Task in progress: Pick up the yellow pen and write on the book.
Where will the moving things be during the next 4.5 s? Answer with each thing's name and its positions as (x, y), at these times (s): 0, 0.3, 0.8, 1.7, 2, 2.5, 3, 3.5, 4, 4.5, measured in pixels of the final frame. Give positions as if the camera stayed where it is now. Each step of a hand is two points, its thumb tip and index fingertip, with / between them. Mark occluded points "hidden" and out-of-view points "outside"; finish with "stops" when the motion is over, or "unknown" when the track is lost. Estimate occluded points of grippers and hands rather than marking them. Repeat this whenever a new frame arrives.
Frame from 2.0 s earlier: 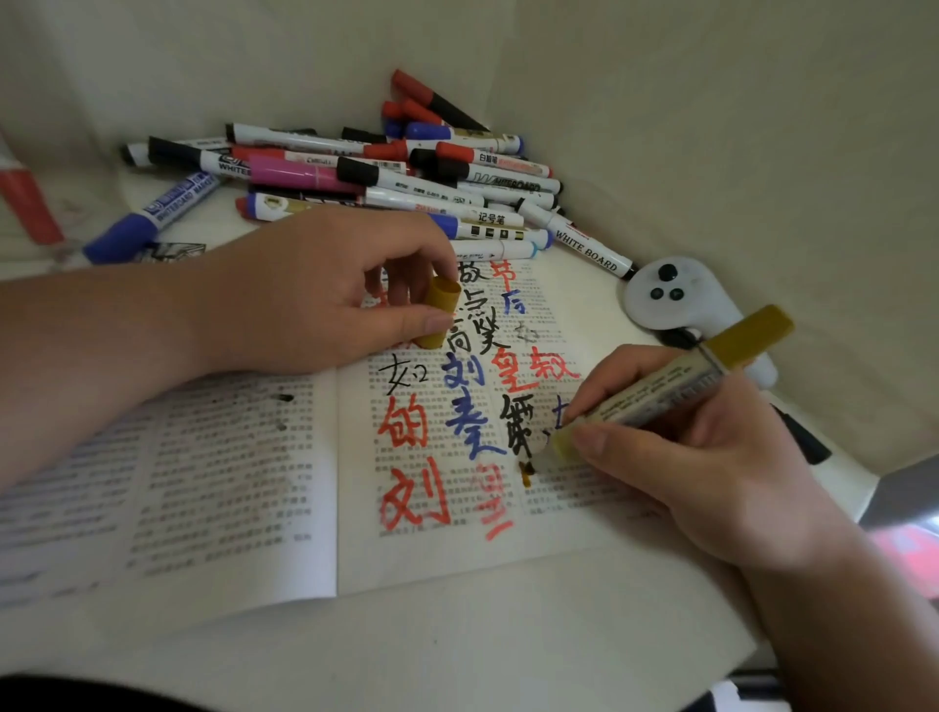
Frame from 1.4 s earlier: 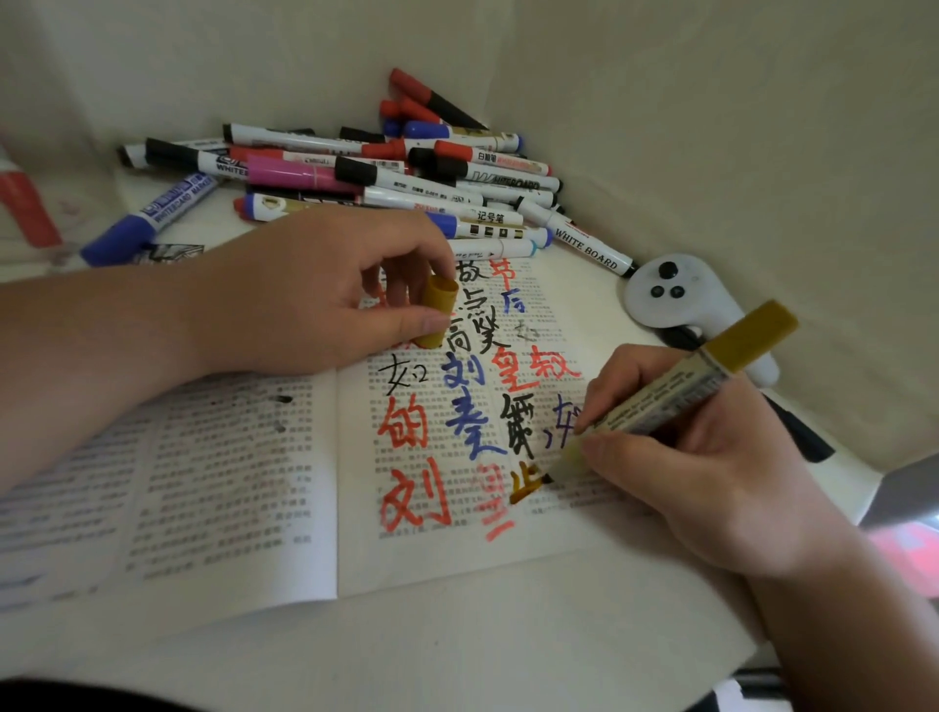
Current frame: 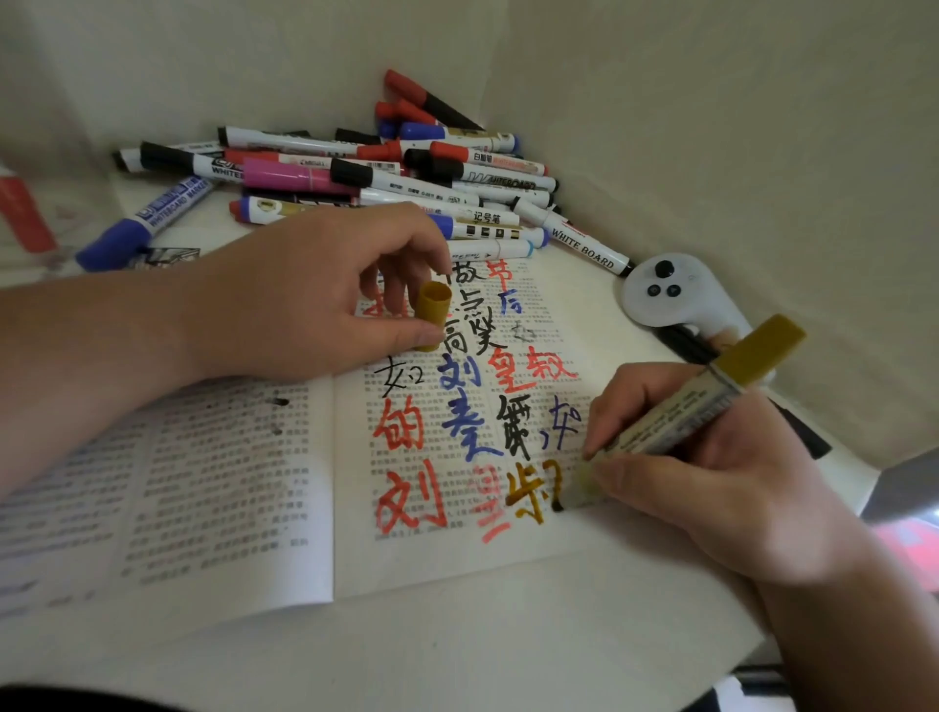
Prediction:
yellow double-ended marker: (687, 408) (686, 400) (533, 109) (462, 216) (431, 236) (456, 196) (488, 168) (577, 190) (702, 374) (732, 398)
large yellow marker cap: (431, 311) (432, 307) (424, 285) hidden hidden (515, 168) (571, 118) (652, 168) (779, 327) (826, 370)
small yellow marker cap: (761, 349) (752, 330) (583, 13) (482, 150) (373, 204) (374, 217) (375, 230) (416, 257) (411, 302) (425, 312)
left hand: (452, 344)/(462, 274) (459, 344)/(468, 286) (445, 312)/(436, 280) (447, 310)/(442, 276) (408, 235)/(381, 15) (434, 231)/(469, 197) (449, 218)/(461, 170) (440, 292)/(464, 202) (453, 334)/(469, 311) (447, 347)/(478, 300)
right hand: (586, 476)/(592, 460) (618, 474)/(611, 458) (468, 158)/(476, 183) (405, 253)/(415, 265) (439, 223)/(458, 233) (443, 205)/(444, 188) (479, 152)/(484, 163) (522, 180)/(526, 190) (616, 420)/(628, 422) (646, 412)/(652, 411)

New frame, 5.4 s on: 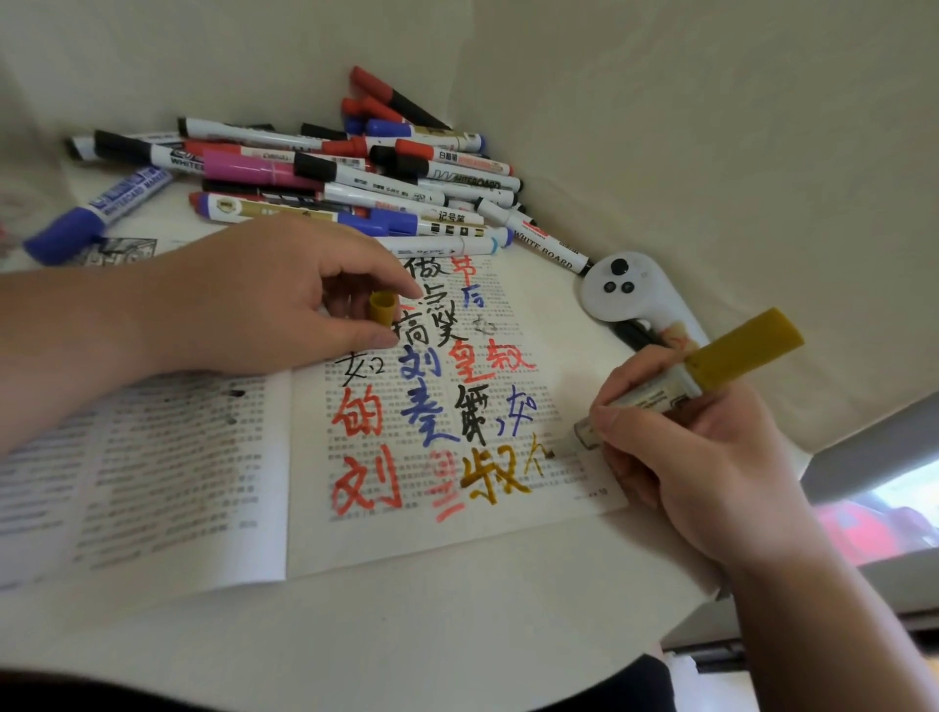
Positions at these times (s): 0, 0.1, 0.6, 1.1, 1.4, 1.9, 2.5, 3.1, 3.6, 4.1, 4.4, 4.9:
yellow double-ended marker: (668, 391) (670, 396) (671, 390) (680, 384) (678, 378) (458, 172) (445, 238) (439, 255) (445, 222) outside outside outside
large yellow marker cap: (744, 349) (741, 349) (745, 351) (747, 340) (749, 340) (484, 67) (473, 172) (460, 193) (474, 149) outside outside outside
small yellow marker cap: (381, 307) (382, 307) (383, 308) (394, 314) (394, 317) (410, 326) (411, 331) hidden hidden outside outside (30, 166)
left hand: (402, 338)/(434, 294) (403, 341)/(434, 292) (402, 345)/(436, 291) (397, 342)/(437, 282) (402, 350)/(432, 286) (412, 331)/(400, 305) (411, 326)/(397, 313) (417, 313)/(407, 315) (411, 280)/(388, 301) (290, 180)/(297, 174) (300, 204)/(304, 192) (319, 216)/(324, 186)
right hand: (606, 418)/(599, 414) (604, 433)/(603, 427) (594, 419)/(604, 420) (606, 423)/(616, 419) (601, 414)/(613, 408) (391, 202)/(411, 202) (377, 252)/(386, 255) (373, 268)/(382, 272) (414, 171)/(474, 50) outside unknown

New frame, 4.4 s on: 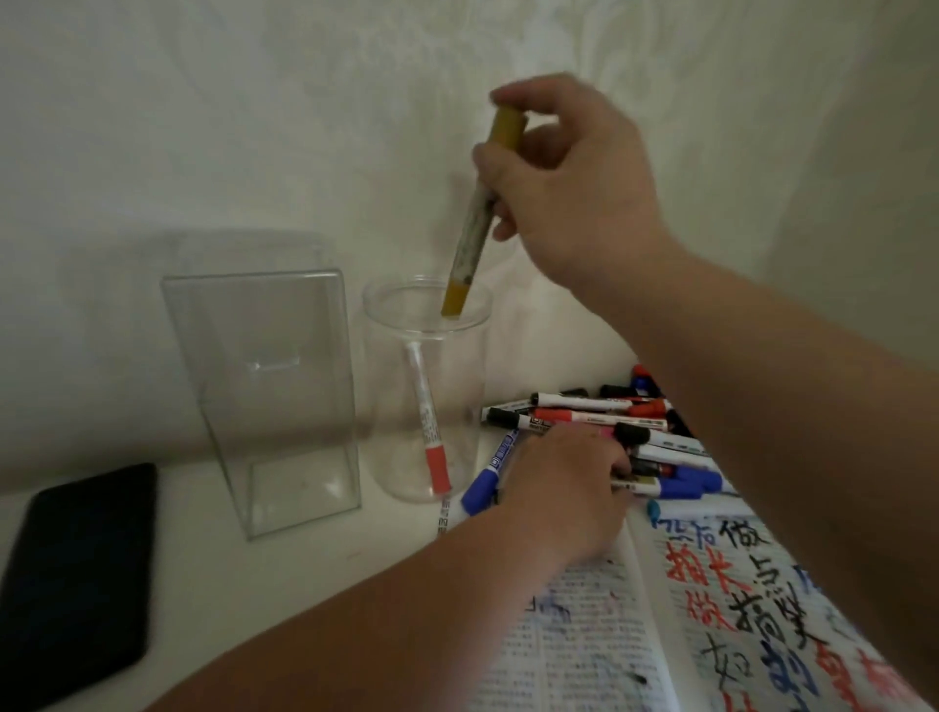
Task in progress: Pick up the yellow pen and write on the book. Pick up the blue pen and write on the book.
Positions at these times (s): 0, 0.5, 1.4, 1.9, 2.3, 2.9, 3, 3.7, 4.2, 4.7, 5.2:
yellow double-ended marker: (481, 214) (431, 409) stops
large yellow marker cap: (506, 129) (410, 389) stops
small yellow marker cap: (455, 299) (464, 439) (464, 439) (464, 439) (464, 439) (464, 439) (464, 439) hidden hidden hidden hidden
printed book page: (778, 668) (778, 668) (778, 668) (778, 668) (778, 668) outside outside (532, 643) outside (542, 685) (541, 646)
white marker with light blue ends: (719, 508) (719, 508) (712, 478) (716, 484) (740, 463) (741, 482) (741, 485) (742, 513) (742, 513) (754, 520) (829, 483)
white cap with light blue tip: (663, 509) (663, 509) (664, 488) (672, 499) hidden hidden hidden (692, 501) (692, 501) (688, 505) (707, 547)
left hand: (640, 476)/(633, 459) (663, 492)/(655, 458) (696, 504)/(658, 484) (693, 501)/(668, 478) (668, 492)/(655, 496) (847, 477)/(777, 553) (831, 463)/(746, 536) (518, 486)/(498, 499) (595, 566)/(644, 514) (657, 543)/(638, 550) (758, 549)/(732, 486)
right hand: (485, 151)/(491, 103) (723, 453)/(751, 473) (743, 520)/(730, 487) (750, 497)/(766, 513) (760, 466)/(833, 513) (880, 442)/(771, 534) (843, 473)/(738, 520) (734, 620)/(688, 569) (715, 568)/(682, 542) (748, 522)/(711, 491) (774, 487)/(757, 479)

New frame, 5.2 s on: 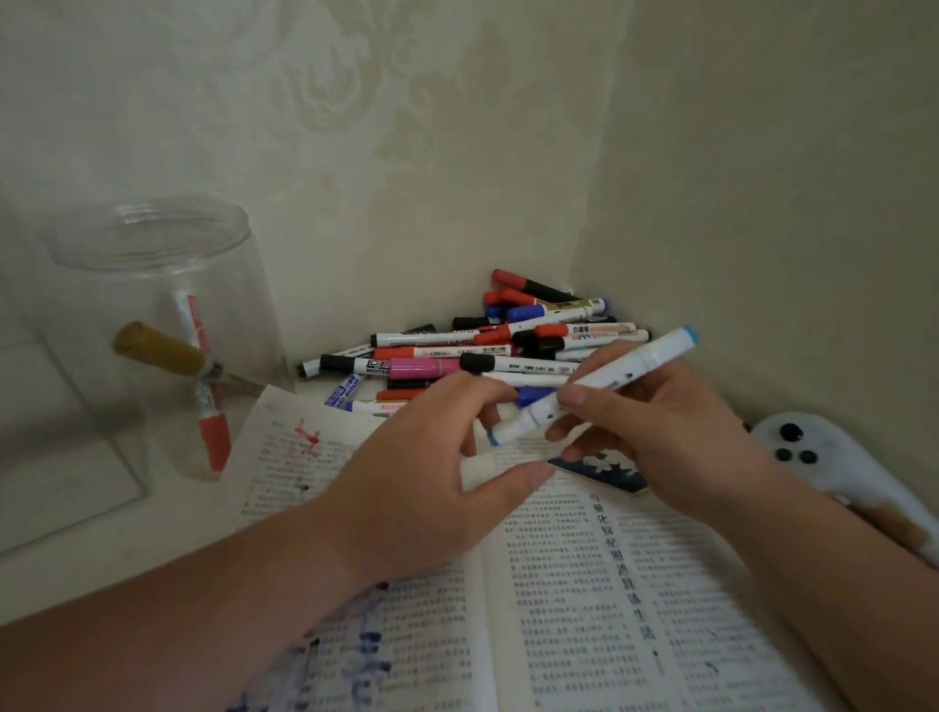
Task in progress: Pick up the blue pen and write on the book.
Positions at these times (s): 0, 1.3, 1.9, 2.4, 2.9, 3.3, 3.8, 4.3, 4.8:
white marker with light blue ends: (599, 382) (581, 384) (576, 382) (565, 391) (580, 384) (587, 382) (588, 387) (596, 384) (646, 340)
white cap with light blue tip: (478, 470) hidden hidden hidden hidden hidden hidden hidden (486, 421)
white cap with light blue tip: (669, 346) (647, 357) (631, 344) (620, 354) (636, 350) (644, 345) (644, 346) (649, 341) (716, 307)
left hand: (552, 459)/(537, 401) (526, 506)/(490, 409) (522, 505)/(485, 411) (525, 506)/(487, 410) (522, 506)/(487, 412) (523, 505)/(487, 413) (523, 507)/(488, 412) (527, 505)/(494, 405) (511, 426)/(527, 370)
right hand: (569, 395)/(564, 389) (541, 404)/(533, 397) (534, 397)/(541, 406) (526, 411)/(532, 421) (535, 398)/(545, 411) (544, 402)/(554, 411) (549, 407)/(554, 417) (554, 404)/(567, 414) (586, 369)/(595, 374)

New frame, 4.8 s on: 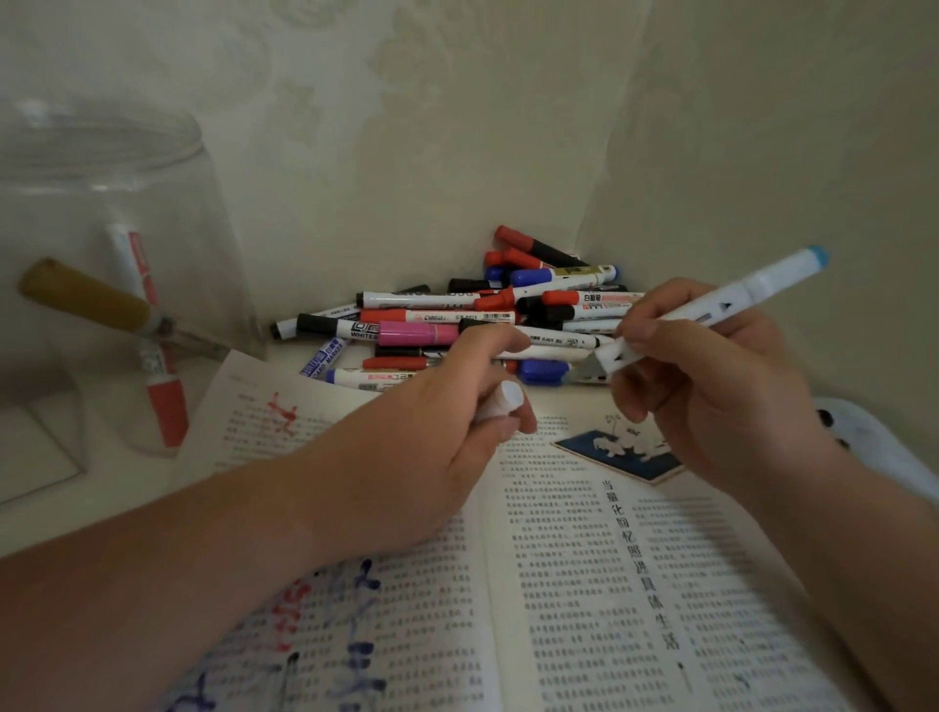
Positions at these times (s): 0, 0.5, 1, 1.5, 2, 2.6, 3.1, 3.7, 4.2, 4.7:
white marker with light blue ends: (712, 307) (621, 376) (562, 384) (517, 376) (588, 440) (586, 379) (655, 356) (611, 376) (600, 389) (620, 375)
white cap with light blue tip: (502, 399) (541, 461) (517, 478) (599, 460) (701, 438) (673, 349) (733, 329) (670, 353) (660, 361) (678, 345)
white cap with light blue tip: (789, 270) (681, 306) (596, 309) (475, 304) hidden hidden (420, 345) (476, 358) (480, 370) (480, 385)
left hand: (523, 404)/(545, 339) (578, 469)/(589, 357) (473, 426)/(530, 331) (492, 336)/(479, 276) (573, 454)/(595, 439) (558, 413)/(566, 422) (435, 329)/(458, 301) (486, 357)/(494, 329) (496, 381)/(498, 350) (494, 392)/(502, 355)
right hand: (616, 341)/(629, 347) (547, 414)/(555, 413) (511, 428)/(512, 428) (516, 405)/(553, 450) (689, 276)/(603, 425) (645, 371)/(564, 369) (583, 352)/(613, 362) (545, 387)/(554, 397) (536, 402)/(551, 417) (553, 387)/(571, 402)

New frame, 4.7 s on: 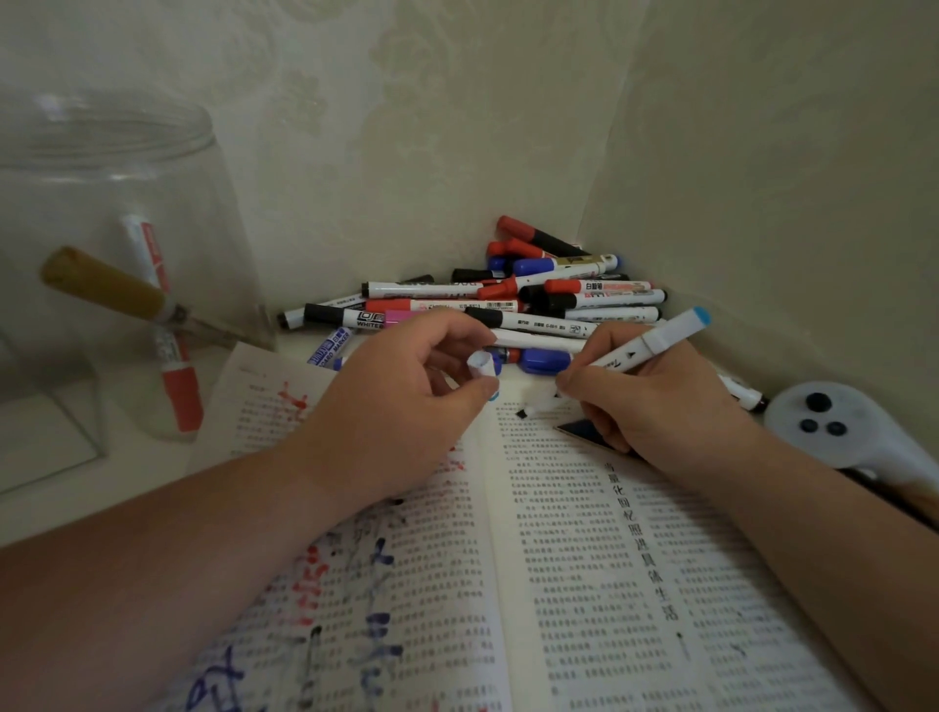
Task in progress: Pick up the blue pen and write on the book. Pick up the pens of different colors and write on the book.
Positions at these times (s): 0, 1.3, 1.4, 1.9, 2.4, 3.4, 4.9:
white marker with light blue ends: (621, 360) (639, 334) (644, 327) (587, 351) (569, 354) outside (168, 314)
white cap with light blue tip: (678, 329) (702, 290) (709, 276) (629, 282) (602, 281) hidden (133, 266)
white cap with light blue tip: (484, 370) (500, 401) (510, 417) (530, 437) (525, 441) hidden hidden
blue-capped whiteboard marker: (329, 348) (329, 348) (329, 348) (329, 348) (329, 348) (329, 348) (464, 239)
left hand: (497, 377)/(506, 339) (508, 409)/(529, 379) (524, 426)/(545, 359) (543, 443)/(563, 340) (534, 440)/(558, 358) (514, 426)/(522, 403) (481, 318)/(460, 274)
right hand: (555, 372)/(573, 387) (575, 371)/(582, 375) (586, 357)/(589, 359) (532, 381)/(533, 383) (521, 392)/(517, 385) outside (381, 308)/(391, 312)

